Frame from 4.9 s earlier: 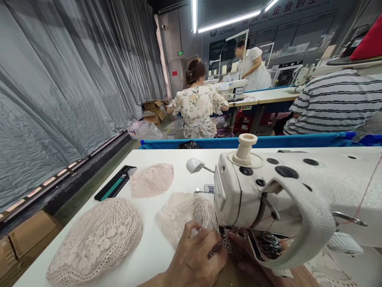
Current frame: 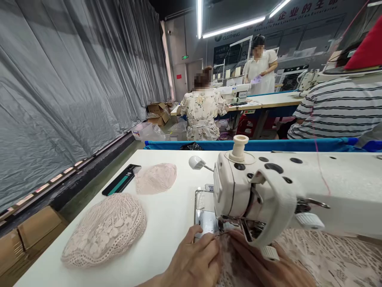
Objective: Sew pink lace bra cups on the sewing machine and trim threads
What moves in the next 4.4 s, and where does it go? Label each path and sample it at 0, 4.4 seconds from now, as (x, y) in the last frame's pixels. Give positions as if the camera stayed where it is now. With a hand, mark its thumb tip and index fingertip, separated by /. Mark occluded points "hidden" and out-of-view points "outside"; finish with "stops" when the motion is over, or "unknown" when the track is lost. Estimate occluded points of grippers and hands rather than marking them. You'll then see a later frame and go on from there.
right hand: (249, 259)/(227, 238) (275, 255)/(286, 261)

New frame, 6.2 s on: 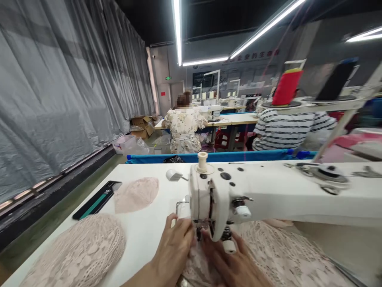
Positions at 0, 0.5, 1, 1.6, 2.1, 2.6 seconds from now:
pink lace bra cup: (197, 259) (199, 255) (201, 251) (199, 250) (200, 250) (197, 242)

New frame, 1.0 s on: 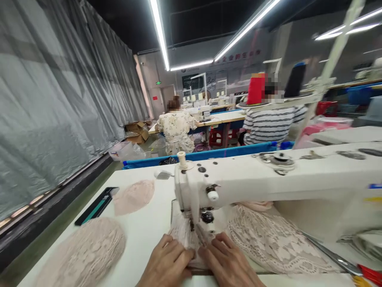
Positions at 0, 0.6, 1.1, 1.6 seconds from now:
left hand: (190, 256)/(191, 261) (190, 260)/(192, 268) (194, 262)/(196, 267) (196, 257)/(194, 255)

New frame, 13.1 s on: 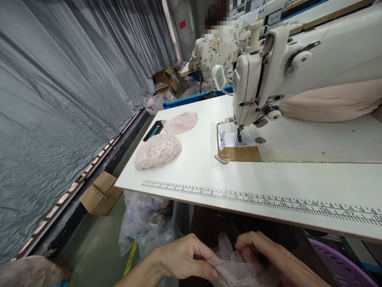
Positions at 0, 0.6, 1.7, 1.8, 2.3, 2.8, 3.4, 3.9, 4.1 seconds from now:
pink lace bra cup: (234, 269) (224, 266) outside outside (239, 280) outside (228, 281) (227, 275) (218, 269)
left hand: (221, 279)/(233, 277) (213, 278)/(219, 268) outside outside outside/(222, 286) outside outside outside/(212, 284) (205, 286)/(203, 283)

